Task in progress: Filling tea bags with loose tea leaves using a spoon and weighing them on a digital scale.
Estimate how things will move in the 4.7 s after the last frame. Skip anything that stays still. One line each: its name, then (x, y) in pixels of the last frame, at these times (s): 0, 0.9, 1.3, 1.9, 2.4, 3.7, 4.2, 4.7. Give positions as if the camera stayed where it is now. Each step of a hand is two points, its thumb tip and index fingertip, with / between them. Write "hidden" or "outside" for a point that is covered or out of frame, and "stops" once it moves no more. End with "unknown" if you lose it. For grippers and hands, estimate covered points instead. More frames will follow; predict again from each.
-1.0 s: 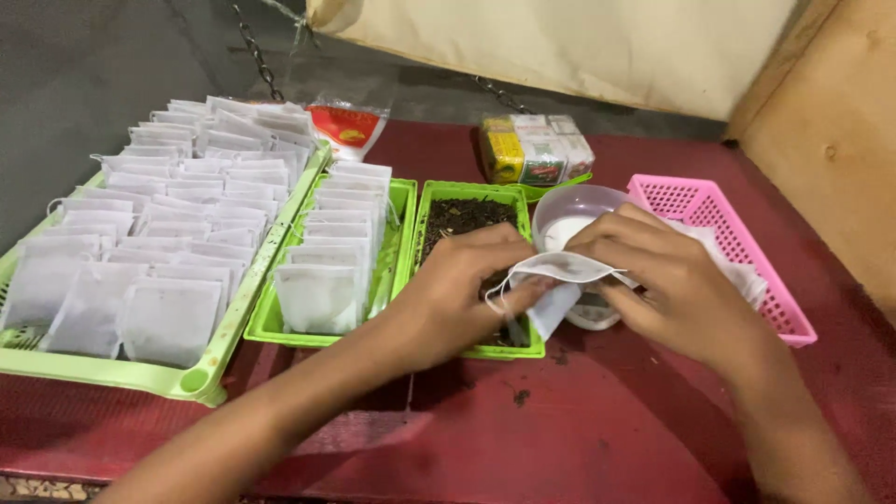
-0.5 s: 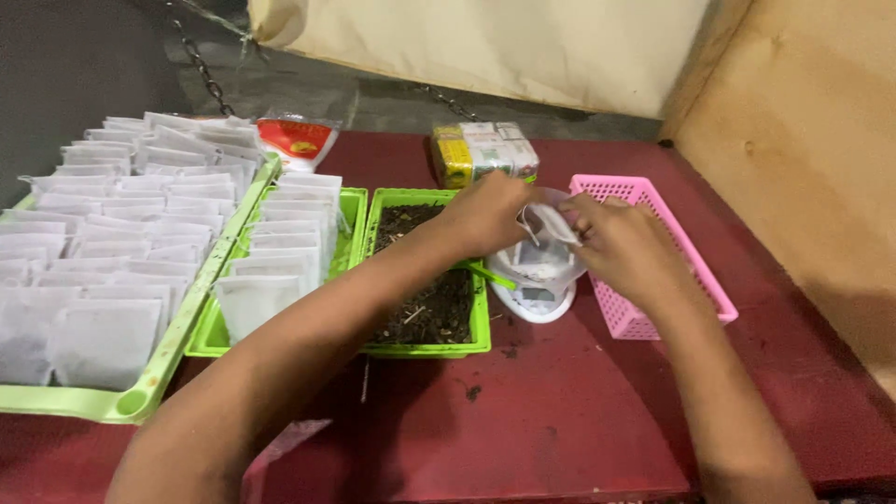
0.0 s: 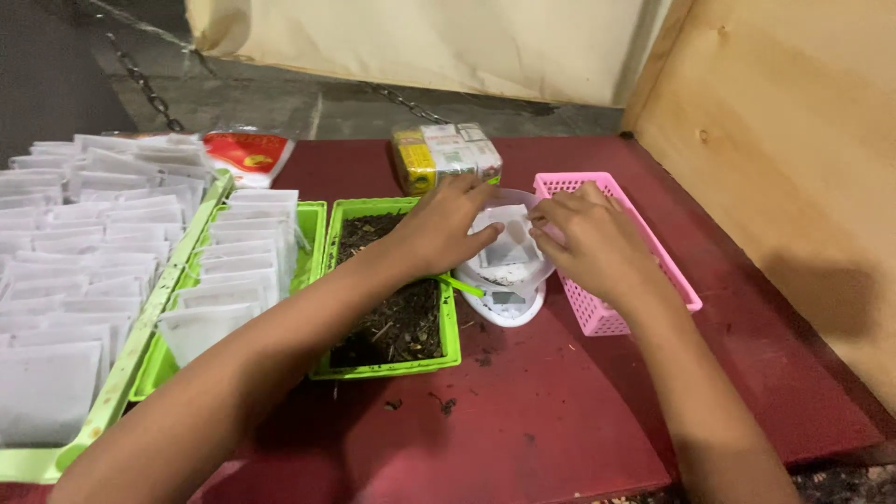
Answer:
left hand: (503, 230)/(501, 200) (491, 238)/(489, 230) (492, 242)/(489, 248) (486, 246)/(480, 250) (489, 244)/(487, 247) (489, 245)/(491, 230) (489, 246)/(493, 215) (490, 243)/(495, 216)
right hand: (537, 242)/(537, 221) (537, 246)/(537, 238) (541, 248)/(534, 241) (545, 247)/(536, 242) (544, 247)/(536, 232) (545, 246)/(536, 231) (544, 245)/(534, 227) (539, 243)/(546, 193)

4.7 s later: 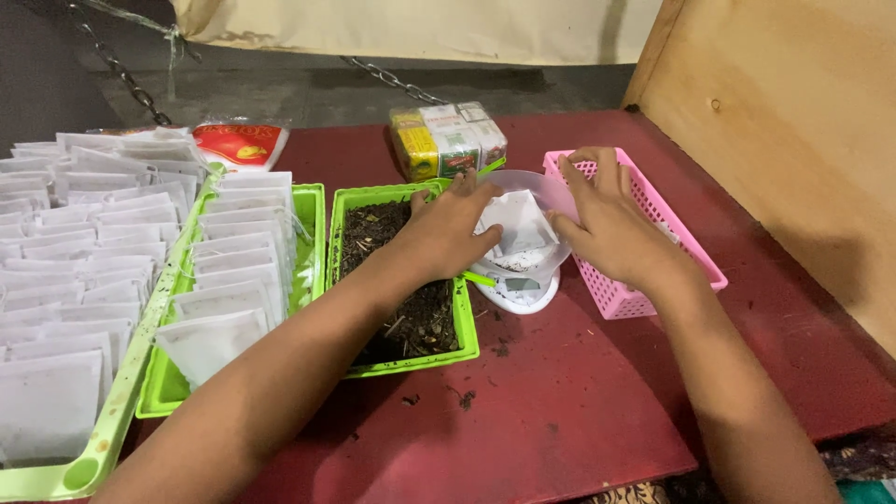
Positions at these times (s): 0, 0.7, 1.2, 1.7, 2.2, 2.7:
left hand: (500, 225)/(503, 196) (499, 227)/(503, 196) (500, 228)/(503, 197) (500, 228)/(502, 196) (500, 228)/(504, 197) (499, 229)/(494, 220)
right hand: (551, 222)/(557, 168) (555, 228)/(557, 180) (554, 224)/(553, 178) (579, 206)/(567, 185) (572, 189)/(565, 179) (569, 192)/(561, 185)

